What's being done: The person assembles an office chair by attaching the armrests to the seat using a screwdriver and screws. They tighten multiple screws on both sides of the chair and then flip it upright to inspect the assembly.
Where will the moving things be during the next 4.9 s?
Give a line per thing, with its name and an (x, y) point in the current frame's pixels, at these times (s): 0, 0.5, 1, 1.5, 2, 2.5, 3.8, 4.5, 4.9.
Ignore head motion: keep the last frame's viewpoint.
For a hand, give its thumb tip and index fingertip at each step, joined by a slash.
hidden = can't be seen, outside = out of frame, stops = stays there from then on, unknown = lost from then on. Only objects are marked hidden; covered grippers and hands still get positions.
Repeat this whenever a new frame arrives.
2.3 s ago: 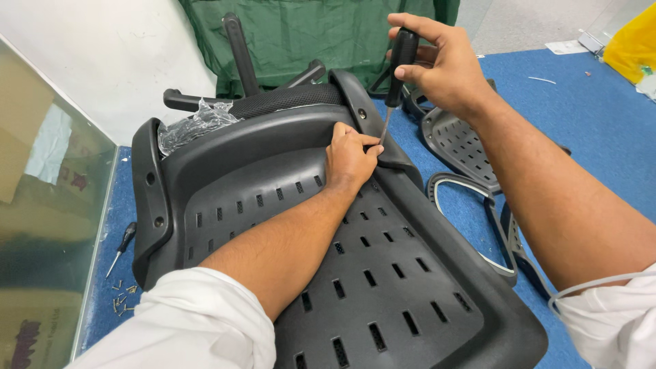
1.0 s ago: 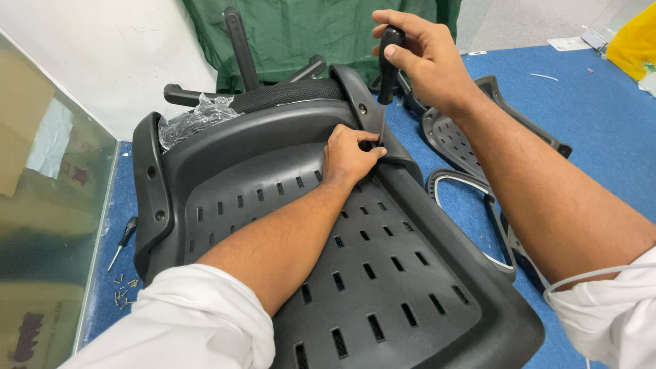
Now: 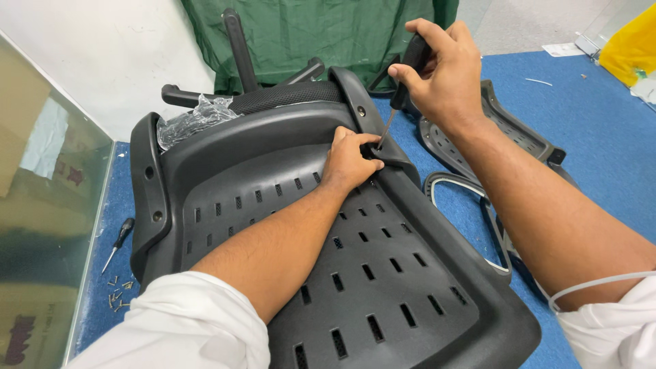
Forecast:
large black-handled screwdriver: (403, 90) (395, 89) (396, 88) (392, 87) (396, 87) (404, 89) (396, 89) (403, 90) (387, 89)
right hand: (392, 74)/(412, 29) (387, 78)/(391, 28) (393, 74)/(393, 28) (393, 57)/(391, 16) (396, 52)/(394, 24) (403, 53)/(416, 32) (386, 68)/(398, 27) (396, 67)/(414, 25) (385, 69)/(380, 19)

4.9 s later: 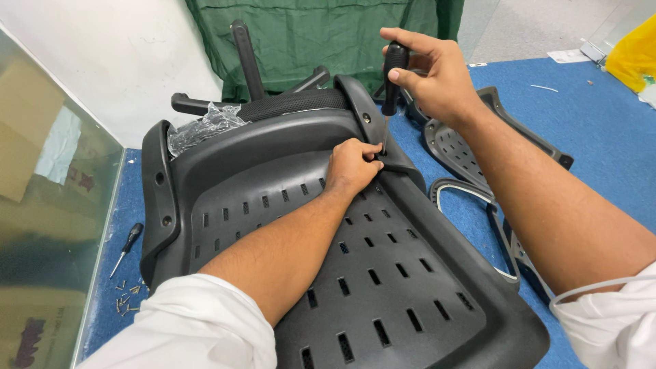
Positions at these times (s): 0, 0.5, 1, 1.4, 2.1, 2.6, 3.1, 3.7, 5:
large black-handled screwdriver: (392, 97) (396, 96) (400, 98) (397, 102) (399, 103) (400, 102) (403, 101) (402, 99) (408, 101)
left hand: (382, 164)/(381, 145) (382, 167)/(382, 145) (382, 169)/(383, 143) (386, 159)/(382, 145) (385, 151)/(383, 148) (384, 151)/(381, 146) (385, 151)/(382, 144) (384, 153)/(382, 145) (385, 165)/(384, 146)
right hand: (389, 78)/(384, 30) (396, 79)/(393, 29) (392, 81)/(405, 33) (394, 89)/(402, 39) (406, 72)/(401, 43) (406, 80)/(399, 38) (413, 75)/(416, 41) (398, 74)/(410, 43) (408, 72)/(428, 40)

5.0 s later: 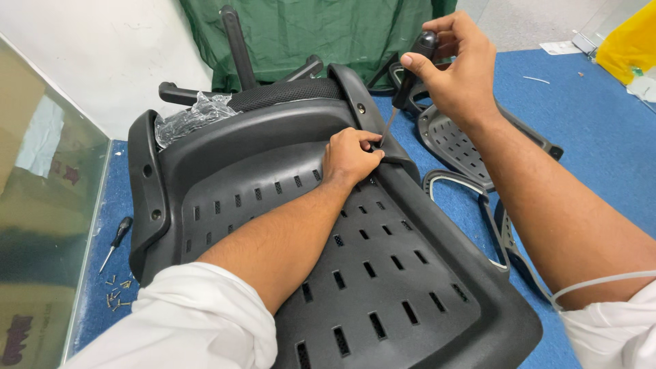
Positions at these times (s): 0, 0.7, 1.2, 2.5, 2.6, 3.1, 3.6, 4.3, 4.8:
large black-handled screwdriver: (405, 89) (407, 90) (400, 91) (397, 91) (396, 91) (383, 89) (384, 95) (398, 88) (398, 89)
right hand: (405, 59)/(426, 25) (406, 67)/(411, 33) (402, 72)/(396, 34) (397, 74)/(394, 27) (400, 74)/(392, 25) (379, 71)/(375, 27) (377, 84)/(371, 44) (404, 76)/(398, 15) (394, 72)/(404, 35)

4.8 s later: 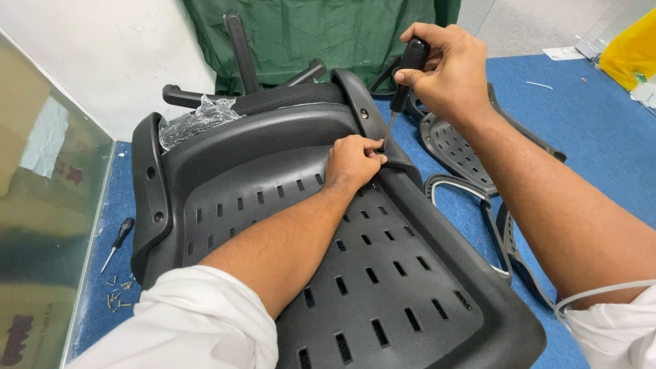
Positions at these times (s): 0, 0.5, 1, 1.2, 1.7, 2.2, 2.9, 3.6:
right hand: (398, 77)/(408, 41) (414, 79)/(403, 32) (394, 74)/(394, 31) (400, 80)/(394, 23) (400, 79)/(402, 43) (407, 70)/(405, 24) (397, 73)/(393, 33) (392, 73)/(399, 34)

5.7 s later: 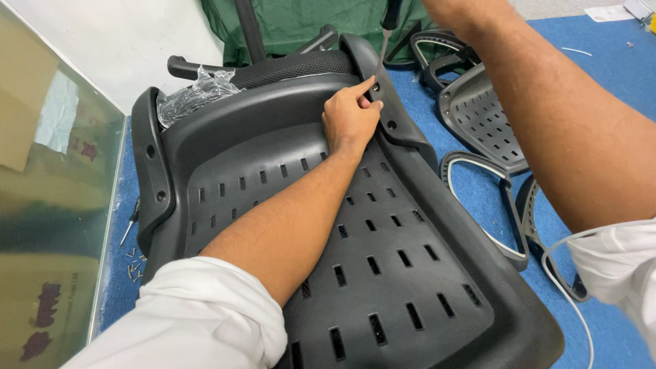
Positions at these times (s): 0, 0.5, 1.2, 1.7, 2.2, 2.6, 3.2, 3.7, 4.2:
large black-handled screwdriver: hidden hidden (398, 9) (388, 10) (404, 3) (398, 7) (413, 2) (410, 3) (423, 6)
left hand: (379, 105)/(372, 74) (381, 106)/(375, 74) (389, 113)/(372, 70) (389, 122)/(371, 73) (389, 123)/(371, 72) (392, 123)/(358, 65) (391, 124)/(375, 69) stops

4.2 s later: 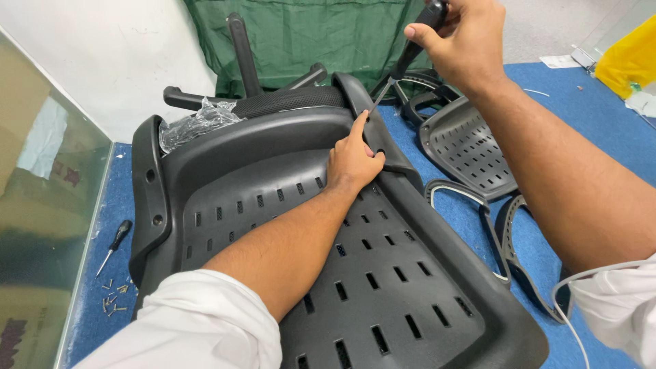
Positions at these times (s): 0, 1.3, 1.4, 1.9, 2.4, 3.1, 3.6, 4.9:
large black-handled screwdriver: (407, 59) (393, 58) (397, 57) (396, 57) (403, 60) (397, 59) (392, 59) (385, 64)
right hand: (411, 31)/(431, 23) (403, 36)/(409, 17) (403, 32)/(416, 17) (407, 33)/(408, 16) (411, 31)/(425, 25) (409, 30)/(415, 14) (399, 29)/(398, 21) (394, 39)/(398, 33)

